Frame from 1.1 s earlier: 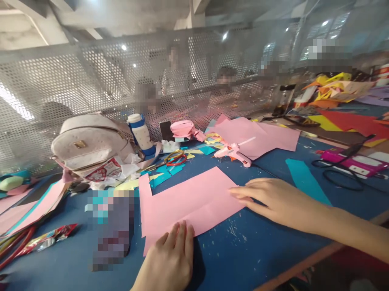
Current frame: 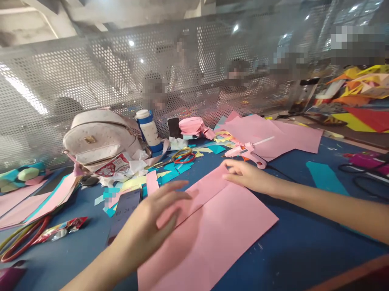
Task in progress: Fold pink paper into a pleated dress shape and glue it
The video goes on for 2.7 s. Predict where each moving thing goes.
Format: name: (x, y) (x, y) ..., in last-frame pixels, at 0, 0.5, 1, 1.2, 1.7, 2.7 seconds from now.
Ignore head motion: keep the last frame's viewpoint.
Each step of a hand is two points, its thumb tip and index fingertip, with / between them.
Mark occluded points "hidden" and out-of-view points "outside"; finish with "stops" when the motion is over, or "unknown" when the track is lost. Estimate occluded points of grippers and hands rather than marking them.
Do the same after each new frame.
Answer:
folded pink paper sheet: (207, 226) (224, 224) (216, 214) (214, 211) (212, 212) (211, 207)
left hand: (179, 208)/(193, 198) (209, 266)/(219, 236) (201, 244)/(215, 228) (190, 231)/(212, 213) (218, 257)/(214, 213) (210, 227)/(217, 203)
right hand: (221, 176)/(222, 172) (261, 185)/(249, 170) (262, 239)/(253, 233) (246, 210)/(255, 220) (233, 201)/(246, 209) (228, 194)/(235, 202)

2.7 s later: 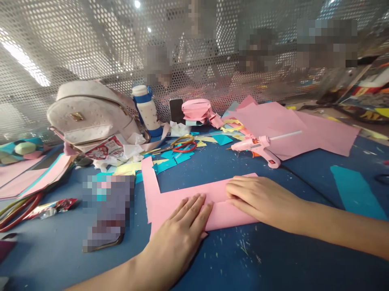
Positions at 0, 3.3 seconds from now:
left hand: (203, 231)/(215, 205) (191, 227)/(207, 213)
right hand: (230, 197)/(237, 207) (225, 232)/(200, 200)

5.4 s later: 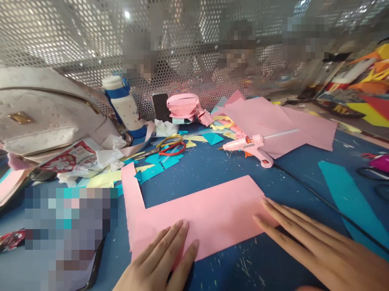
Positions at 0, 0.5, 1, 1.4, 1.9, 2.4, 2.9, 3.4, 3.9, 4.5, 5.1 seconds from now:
folded pink paper sheet: (207, 220) (206, 268) (199, 266) (190, 251) (194, 254) (195, 257) (193, 255) (181, 248) (187, 259) (189, 261) (190, 266)
left hand: (180, 262)/(200, 244) (160, 228)/(175, 233) (158, 246)/(181, 229) outside/(197, 274) outside outside outside outside outside outside outside

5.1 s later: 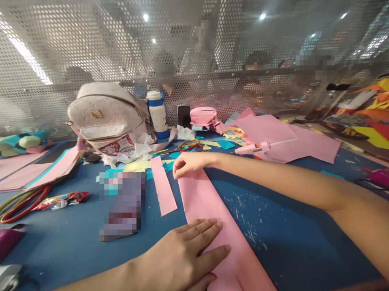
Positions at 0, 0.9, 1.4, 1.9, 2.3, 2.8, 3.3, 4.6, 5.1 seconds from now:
folded pink paper sheet: (213, 222) (218, 221) (210, 215) (209, 213) (210, 214) (214, 217) (214, 219) (218, 216) (216, 219)
left hand: (214, 279)/(229, 248) (215, 267)/(233, 242) (203, 248)/(224, 228) (209, 239)/(222, 220) (208, 244)/(222, 221) (218, 281)/(222, 222) (218, 281)/(222, 223) (221, 266)/(231, 224) (193, 211)/(186, 202)
right hand: (174, 179)/(176, 179) (254, 183)/(245, 184) (243, 227)/(222, 193) (234, 223)/(212, 191) (214, 214)/(194, 194) (177, 216)/(161, 204) (161, 226)/(146, 204) (254, 200)/(245, 183) (237, 198)/(244, 196)

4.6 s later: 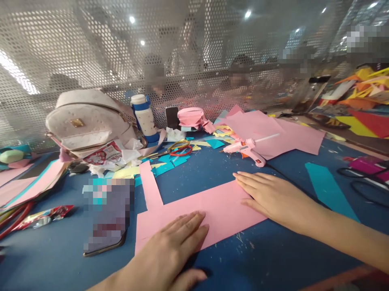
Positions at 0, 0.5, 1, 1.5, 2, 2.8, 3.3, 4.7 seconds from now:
folded pink paper sheet: (204, 218) (201, 221) (206, 215) (226, 211) (205, 199) (198, 189) (188, 180) (210, 200)
left hand: (204, 270)/(214, 226) (179, 215)/(172, 207) (191, 190)/(194, 197) (154, 163)/(149, 173) (204, 183)/(199, 177) (193, 163)/(187, 163) (180, 157)/(172, 156) (221, 189)/(211, 189)
right hand: (239, 198)/(232, 182) (221, 198)/(229, 195) (206, 192)/(205, 198) (231, 188)/(244, 198) (220, 175)/(226, 186) (217, 182)/(234, 191) (216, 187)/(227, 204) (226, 174)/(232, 206)

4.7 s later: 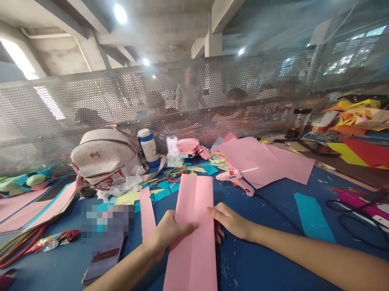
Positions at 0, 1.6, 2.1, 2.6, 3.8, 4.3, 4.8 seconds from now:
left hand: (202, 220)/(197, 219) (193, 229)/(183, 227) (192, 230)/(181, 225) (193, 230)/(182, 227) (201, 223)/(197, 226) (195, 220)/(195, 220) (193, 217)/(194, 215)
right hand: (206, 206)/(213, 237) (211, 188)/(214, 202) (212, 187)/(215, 202) (212, 191)/(214, 209) (201, 224)/(220, 249) (200, 229)/(226, 252) (201, 226)/(222, 243)

